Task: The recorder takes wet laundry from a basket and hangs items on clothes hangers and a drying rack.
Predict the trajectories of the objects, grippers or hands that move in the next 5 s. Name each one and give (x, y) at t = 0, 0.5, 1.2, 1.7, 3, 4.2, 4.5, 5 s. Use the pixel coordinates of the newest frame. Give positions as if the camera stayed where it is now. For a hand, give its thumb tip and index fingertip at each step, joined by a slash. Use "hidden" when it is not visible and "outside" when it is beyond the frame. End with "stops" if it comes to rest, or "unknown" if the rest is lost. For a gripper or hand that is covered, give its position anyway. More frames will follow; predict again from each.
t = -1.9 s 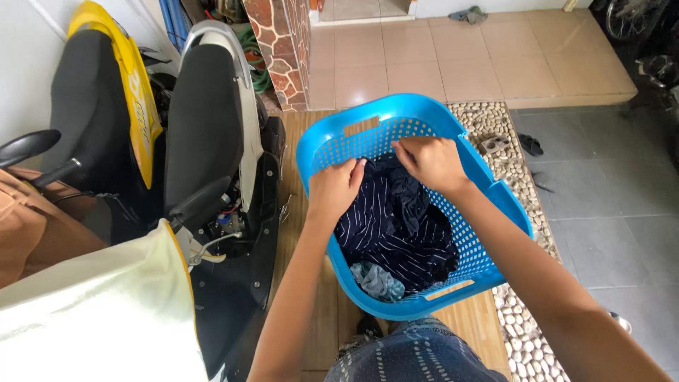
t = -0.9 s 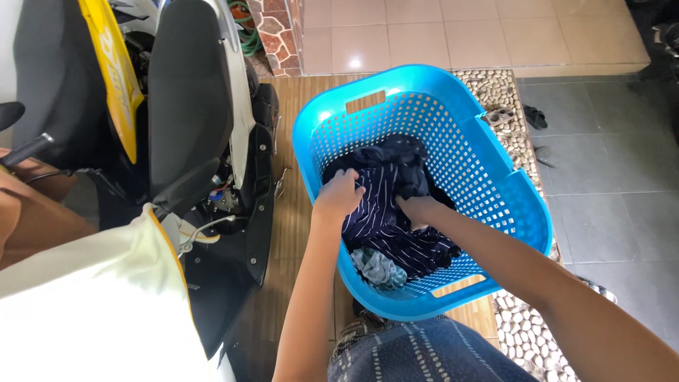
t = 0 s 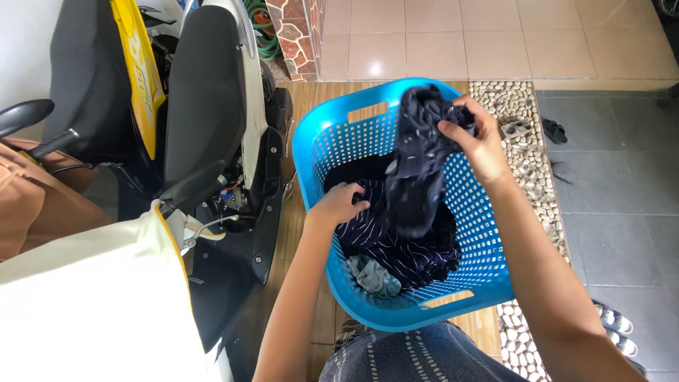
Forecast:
navy garment with white stripes: (390, 242) (377, 220) (418, 209) (434, 192) (331, 202) (436, 191) (439, 194) (500, 160)
dark blue-gray speckled garment: (421, 154) (459, 283) stops
left hand: (368, 206)/(361, 190) (351, 193)/(349, 167) (385, 201)/(362, 189) (381, 248)/(378, 221) (315, 179)/(213, 131) (329, 160)/(298, 55) (427, 111)/(407, 42) (445, 106)/(428, 91)
right hand: (441, 126)/(448, 110) (379, 215)/(367, 172) (410, 170)/(415, 149) (476, 126)/(451, 91) (335, 241)/(333, 171) (508, 38)/(496, 51) (440, 181)/(434, 116) outside/(507, 2)

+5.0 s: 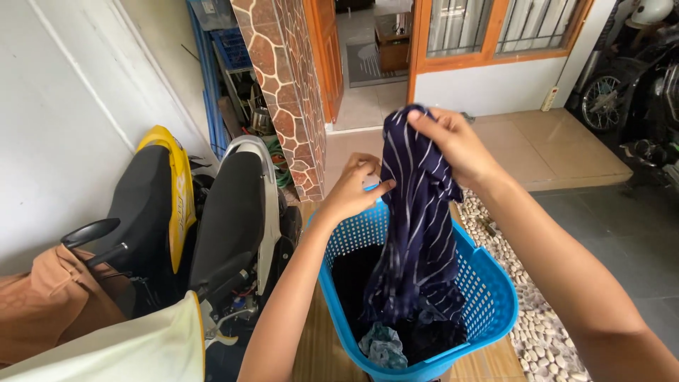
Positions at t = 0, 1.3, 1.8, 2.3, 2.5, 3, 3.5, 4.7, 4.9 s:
navy garment with white stripes: (419, 212) (387, 188) (423, 181) (376, 216) (377, 226) (397, 221) (385, 208) (367, 251) (362, 243)
left hand: (392, 184)/(381, 176) (357, 136)/(330, 78) (337, 150)/(340, 152) (349, 120)/(362, 122) (393, 126)/(404, 128) (350, 134)/(364, 135) (375, 202)/(367, 174) (332, 174)/(338, 160) (381, 189)/(365, 153)
right hand: (414, 118)/(401, 125) (391, 107)/(383, 109) (488, 56)/(482, 68) (445, 132)/(437, 124) (380, 180)/(370, 166) (388, 184)/(389, 191) (403, 116)/(394, 97) (441, 221)/(442, 213) (395, 233)/(387, 192)

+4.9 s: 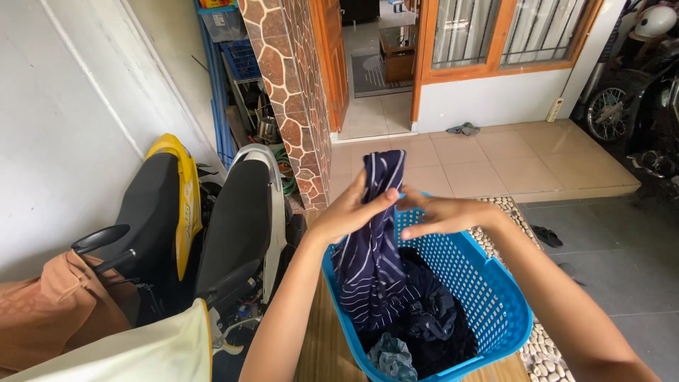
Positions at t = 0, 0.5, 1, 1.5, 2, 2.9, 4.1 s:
navy garment with white stripes: (373, 246) (407, 234) (426, 225) (400, 246) (380, 274) (391, 271) (403, 238)
left hand: (393, 192)/(373, 158) (357, 235)/(346, 213) (346, 219)/(333, 222) (352, 209)/(363, 208) (399, 219)/(400, 212) (348, 225)/(346, 245) (399, 236)/(389, 209)
right hand: (406, 236)/(395, 196) (444, 143)/(435, 146) (542, 116)/(526, 137) (473, 177)/(470, 171) (398, 245)/(386, 237) (430, 248)/(422, 238) (411, 193)/(403, 158)

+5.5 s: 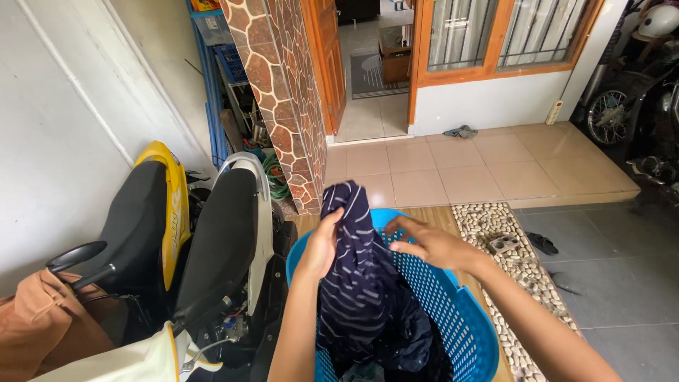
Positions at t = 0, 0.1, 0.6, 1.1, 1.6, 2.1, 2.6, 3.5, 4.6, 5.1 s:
navy garment with white stripes: (355, 265) (360, 259) (372, 230) (372, 241) (400, 235) (360, 236) (363, 250) (370, 219) (390, 236) (370, 221)
left hand: (337, 213)/(351, 207) (355, 202)/(357, 187) (295, 194)/(304, 191) (304, 195)/(294, 184) (353, 220)/(346, 211) (314, 198)/(327, 193) (332, 198)/(329, 188) (289, 213)/(288, 220) (390, 213)/(386, 203) (389, 224)/(367, 201)
right hand: (390, 250)/(390, 230) (378, 251)/(373, 234) (416, 182)/(414, 187) (423, 172)/(414, 188) (428, 164)/(413, 162) (410, 204)/(399, 192) (392, 243)/(382, 208) (454, 136)/(437, 141) (384, 310)/(397, 291) (386, 246)/(383, 243)

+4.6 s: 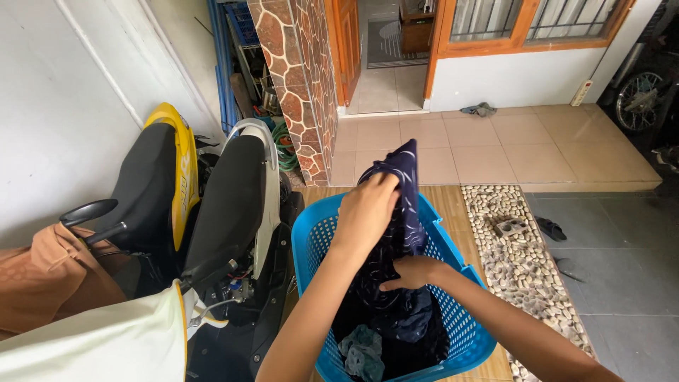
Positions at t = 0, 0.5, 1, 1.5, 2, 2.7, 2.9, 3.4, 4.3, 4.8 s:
navy garment with white stripes: (395, 218) (375, 202) (368, 222) (361, 224) (397, 219) (388, 220) (385, 229) (382, 192) (379, 229) (378, 261)
left hand: (397, 194)/(393, 183) (395, 206)/(373, 180) (362, 209)/(328, 180) (295, 233)/(307, 196) (323, 230)/(339, 192) (326, 208)/(352, 174) (348, 187)/(362, 144) (379, 120)/(361, 39) (357, 149)/(350, 102) (430, 210)/(468, 175)
right hand: (385, 291)/(399, 272) (390, 227)/(387, 224) (402, 225)/(401, 212) (402, 202)/(402, 198) (456, 148)/(444, 150) (429, 183)/(435, 169) (421, 204)/(426, 198) (381, 252)/(411, 195) (423, 222)/(418, 204) (400, 209)/(386, 204)

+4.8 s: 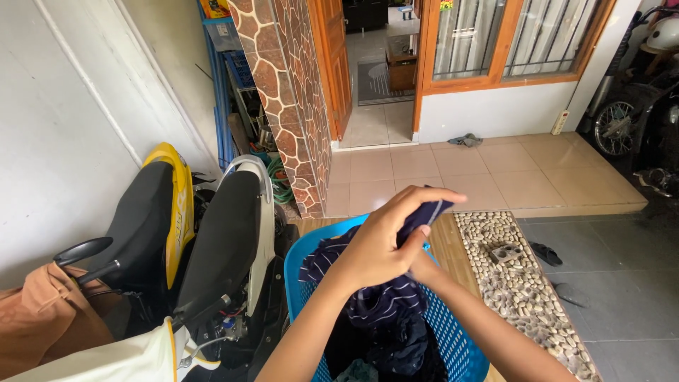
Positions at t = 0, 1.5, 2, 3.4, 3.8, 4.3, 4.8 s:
navy garment with white stripes: (377, 281) (379, 240) (377, 259) (376, 260) (383, 277) (369, 262) (375, 257)
left hand: (423, 229)/(455, 195) (273, 223)/(303, 203) (295, 260)/(320, 246) (309, 243)/(306, 225) (316, 285)/(321, 266) (302, 268)/(299, 245) (307, 257)/(301, 231)
right hand: (398, 230)/(383, 225) (448, 208)/(434, 181) (437, 251)/(425, 238) (463, 227)/(435, 218) (443, 273)/(418, 271) (436, 253)/(420, 236) (443, 241)/(426, 216)

